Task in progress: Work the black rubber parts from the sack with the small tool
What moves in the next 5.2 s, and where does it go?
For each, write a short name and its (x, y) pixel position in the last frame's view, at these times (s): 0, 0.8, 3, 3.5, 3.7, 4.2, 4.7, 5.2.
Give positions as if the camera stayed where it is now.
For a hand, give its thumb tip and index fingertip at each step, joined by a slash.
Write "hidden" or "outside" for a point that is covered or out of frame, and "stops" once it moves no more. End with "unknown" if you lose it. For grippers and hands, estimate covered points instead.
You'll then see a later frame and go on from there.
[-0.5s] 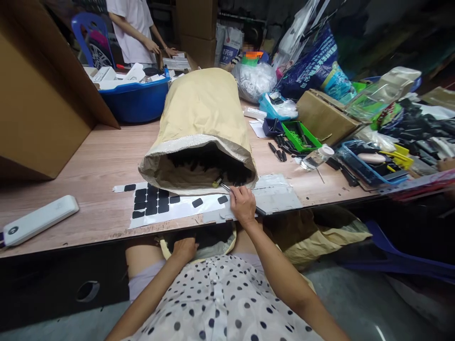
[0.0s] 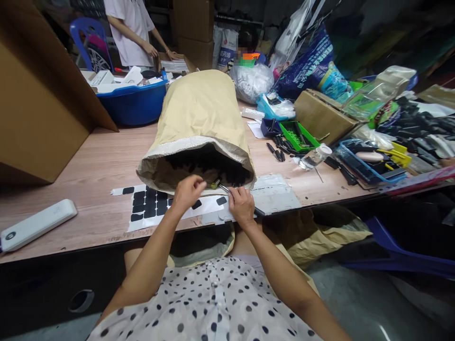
slim black rubber part: hidden hidden hidden hidden hidden (181, 177) (204, 198) (206, 200)
left hand: (203, 185)/(202, 183) (207, 206)/(209, 202) unknown

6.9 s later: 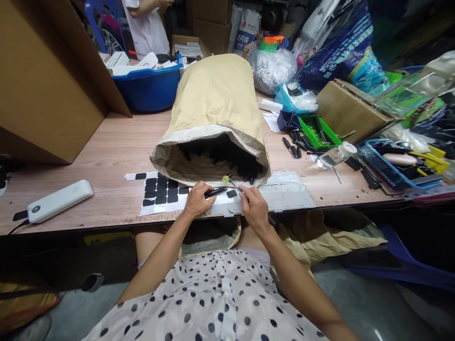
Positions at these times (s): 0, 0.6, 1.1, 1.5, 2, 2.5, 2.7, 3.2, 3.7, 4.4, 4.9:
small hammer with yellow-green head: (247, 199) (250, 195) (249, 194) (249, 194) (250, 196) (252, 195) (252, 196) (251, 195) (238, 205) (241, 202) (247, 193)
slim black rubber part: (215, 192) (221, 217) hidden hidden hidden hidden hidden hidden hidden hidden hidden
slim black rubber part: hidden hidden hidden hidden (190, 166) (201, 185) (203, 185) (207, 191) stops
left hand: (213, 196)/(215, 192) (220, 218)/(221, 214) (206, 237)/(209, 232) (204, 175)/(202, 175) (191, 169)/(188, 169) (201, 188)/(202, 185) (204, 187)/(204, 184) (209, 193)/(209, 189) (210, 194)/(212, 191) (211, 193)/(212, 191) (212, 197)/(212, 195)
right hand: (242, 193)/(236, 186) (242, 189)/(240, 183) (242, 189)/(239, 183) (241, 189)/(238, 183) (241, 190)/(238, 184) (244, 190)/(241, 185) (244, 190)/(241, 185) (242, 189)/(240, 184) (234, 200)/(227, 192) (235, 195)/(227, 187) (238, 187)/(235, 182)

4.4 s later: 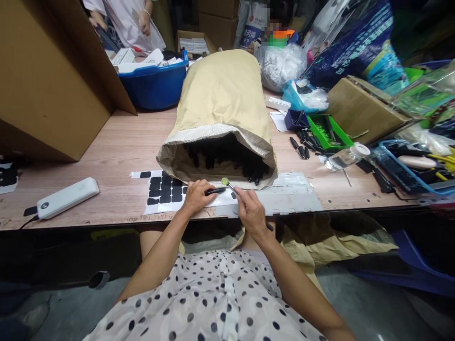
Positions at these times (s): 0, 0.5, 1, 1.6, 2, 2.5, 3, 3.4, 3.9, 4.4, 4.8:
small hammer with yellow-green head: (245, 203) (251, 193) (250, 194) (251, 193) (250, 193) (251, 192) (246, 197) (244, 207) (241, 211) (250, 191) (248, 190)
slim black rubber part: hidden hidden hidden hidden (213, 190) (216, 192) (215, 190) (215, 191) (214, 192) (218, 192) (224, 207)
right hand: (239, 196)/(231, 187) (242, 187)/(239, 182) (242, 186)/(239, 182) (241, 187)/(239, 183) (241, 186)/(239, 182) (241, 186)/(239, 183) (243, 190)/(237, 185) (238, 200)/(231, 194) (233, 203)/(226, 199) (241, 183)/(238, 180) (238, 184)/(236, 181)

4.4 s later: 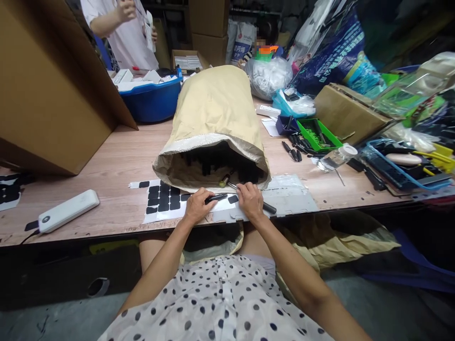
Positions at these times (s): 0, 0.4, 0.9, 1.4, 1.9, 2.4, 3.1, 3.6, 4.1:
small hammer with yellow-green head: (248, 195) (246, 194) (246, 195) (246, 195) (246, 195) (246, 194) (242, 207) (240, 211) (248, 192)
slim black rubber part: (216, 198) (223, 212) hidden hidden hidden hidden hidden hidden hidden
slim black rubber part: hidden hidden hidden hidden (204, 177) (210, 197) stops
left hand: (214, 200)/(215, 196) (219, 215)/(221, 214) (205, 242)/(206, 243) unknown
right hand: (238, 188)/(235, 185) (236, 189)/(234, 186) (236, 189)/(234, 186) (236, 190)/(233, 186) (236, 190)/(233, 186) (237, 189)/(234, 186) (238, 202)/(230, 194) (232, 206)/(224, 198) (237, 185)/(234, 183)

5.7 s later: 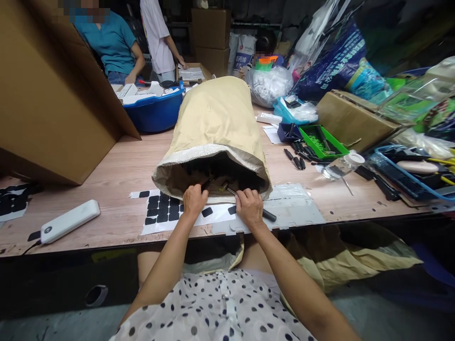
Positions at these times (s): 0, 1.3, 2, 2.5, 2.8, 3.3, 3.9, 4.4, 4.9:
small hammer with yellow-green head: (247, 201) (244, 223) (254, 205) (253, 204) (253, 204) (252, 204) (250, 202) (251, 205) (244, 223)
slim black rubber part: hidden (214, 206) (217, 207) (231, 249) hidden hidden hidden hidden hidden
slim black rubber part: hidden hidden hidden hidden hidden hidden (208, 180) (215, 206) (213, 206)
right hand: (237, 195)/(236, 196) (236, 216)/(228, 208) (243, 196)/(238, 192) (243, 197)/(239, 192) (243, 197)/(239, 192) (242, 197)/(237, 192) (239, 197)/(235, 193) (241, 197)/(235, 190) (237, 215)/(228, 207)

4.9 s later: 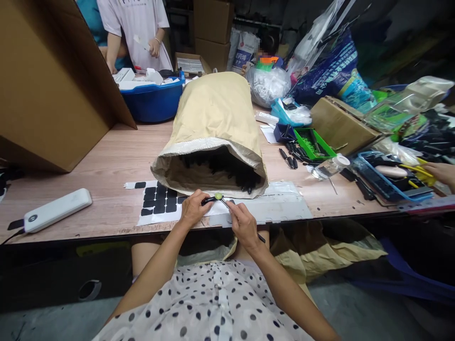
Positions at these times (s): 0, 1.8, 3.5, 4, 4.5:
small hammer with yellow-green head: (240, 217) (246, 202) (245, 202) (244, 201) (245, 211)
slim black rubber part: hidden hidden (188, 172) (210, 196) (212, 203)
left hand: (211, 201)/(211, 199) (202, 248)/(204, 250) (189, 178)/(187, 178) (210, 201)/(211, 195) (215, 204)/(215, 201)
right hand: (233, 209)/(225, 201) (237, 195)/(232, 189) (235, 195)/(231, 189) (233, 194)/(231, 189) (238, 202)/(232, 196)

